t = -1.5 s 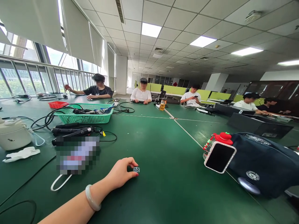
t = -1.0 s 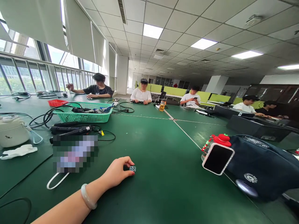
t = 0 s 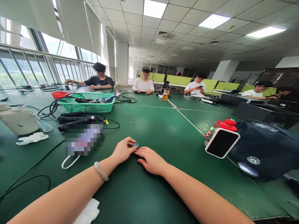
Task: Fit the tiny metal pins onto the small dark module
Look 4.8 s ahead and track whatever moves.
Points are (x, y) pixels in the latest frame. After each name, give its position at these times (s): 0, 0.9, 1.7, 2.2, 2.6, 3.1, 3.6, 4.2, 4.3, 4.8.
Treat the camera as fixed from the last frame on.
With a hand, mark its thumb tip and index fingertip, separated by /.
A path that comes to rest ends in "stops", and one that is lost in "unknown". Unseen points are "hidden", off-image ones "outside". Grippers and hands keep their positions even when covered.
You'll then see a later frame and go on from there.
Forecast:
small dark circuit module: (135, 145) (138, 148) (139, 151) (140, 153) (140, 153) (139, 152) (139, 152) (138, 153) (138, 153) (138, 149)
left hand: (138, 147)/(136, 144) (140, 151)/(138, 148) (143, 156)/(139, 151) (143, 158)/(140, 152) (143, 158)/(140, 152) (143, 158)/(139, 151) (143, 158)/(137, 151) (143, 159)/(137, 152) (143, 159)/(137, 152) (143, 154)/(137, 149)
right hand: (139, 161)/(133, 154) (145, 151)/(143, 149) (144, 151)/(142, 146) (143, 151)/(141, 146) (143, 152)/(140, 146) (144, 152)/(140, 144) (145, 153)/(136, 148) (146, 154)/(135, 149) (146, 154)/(135, 149) (145, 152)/(138, 149)

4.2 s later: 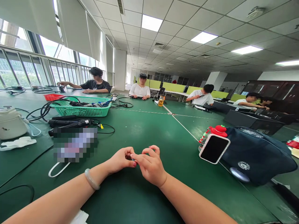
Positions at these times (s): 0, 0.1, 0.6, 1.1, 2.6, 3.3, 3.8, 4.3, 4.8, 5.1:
small dark circuit module: (133, 159) (133, 159) (133, 155) (131, 150) (133, 154) stops
left hand: (138, 166)/(132, 158) (138, 165)/(132, 158) (138, 160)/(133, 155) (134, 155)/(129, 151) (138, 157)/(132, 155) stops
right hand: (141, 160)/(131, 154) (141, 160)/(130, 155) (140, 158)/(133, 155) (136, 166)/(133, 162) (141, 157)/(133, 151) (139, 166)/(140, 167) (140, 164)/(140, 165) (144, 157)/(141, 160) stops

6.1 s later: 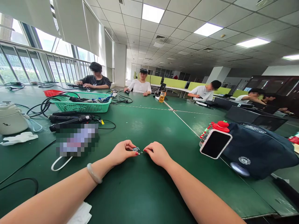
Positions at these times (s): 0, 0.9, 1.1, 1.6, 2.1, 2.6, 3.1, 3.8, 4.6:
left hand: (139, 154)/(134, 150) (139, 158)/(135, 152) (139, 157)/(135, 152) (138, 151)/(137, 148) (120, 141)/(123, 140) (106, 140)/(108, 139) (109, 136)/(111, 137) (140, 148)/(142, 149) (138, 148)/(140, 151)
right hand: (146, 149)/(143, 153) (140, 150)/(139, 153) (140, 150)/(139, 153) (137, 152)/(140, 151) (138, 150)/(140, 151) (142, 151)/(141, 152) (142, 151)/(140, 153) (138, 156)/(138, 153) (139, 157)/(138, 156)

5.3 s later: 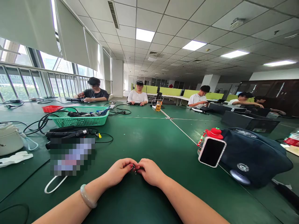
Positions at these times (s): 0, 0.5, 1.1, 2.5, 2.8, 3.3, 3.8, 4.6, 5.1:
small dark circuit module: (134, 167) (134, 164) (133, 162) (134, 165) (135, 166) (134, 168) (133, 169) (127, 162) (129, 163)
left hand: (136, 164)/(139, 167) (132, 162)/(134, 160) (133, 165)/(136, 158) (135, 169)/(138, 160) (135, 170)/(139, 160) (135, 170)/(139, 160) (134, 173)/(139, 164) (129, 164)/(132, 163) (132, 166)/(132, 164)
right hand: (137, 170)/(136, 172) (143, 162)/(136, 159) (140, 164)/(136, 158) (137, 168)/(137, 156) (138, 168)/(137, 156) (137, 169)/(135, 156) (137, 170)/(134, 156) (135, 173)/(133, 172) (135, 174)/(138, 172)

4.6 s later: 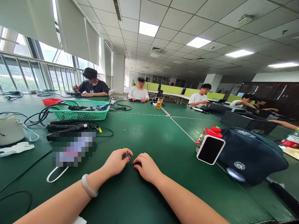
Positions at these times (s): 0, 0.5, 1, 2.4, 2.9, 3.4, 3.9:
right hand: (135, 166)/(133, 166) (135, 167)/(137, 165) (135, 164)/(137, 165) (136, 160)/(137, 164) (137, 160)/(137, 163) (136, 163)/(136, 165) (138, 161)/(135, 163)

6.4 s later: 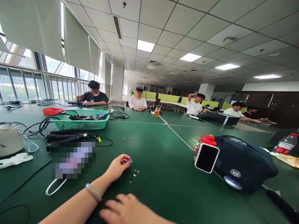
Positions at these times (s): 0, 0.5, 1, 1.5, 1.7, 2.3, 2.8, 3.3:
small dark circuit module: (129, 161) (130, 163) (131, 169) stops
left hand: (132, 162)/(130, 160) (132, 165)/(132, 162) (133, 171)/(133, 168) stops
right hand: outside/(97, 218) (132, 181)/(131, 174) (135, 177)/(133, 177) (135, 177)/(133, 179) (140, 172)/(137, 171) (158, 159)/(160, 157) (155, 160)/(158, 159) (156, 161)/(158, 158)

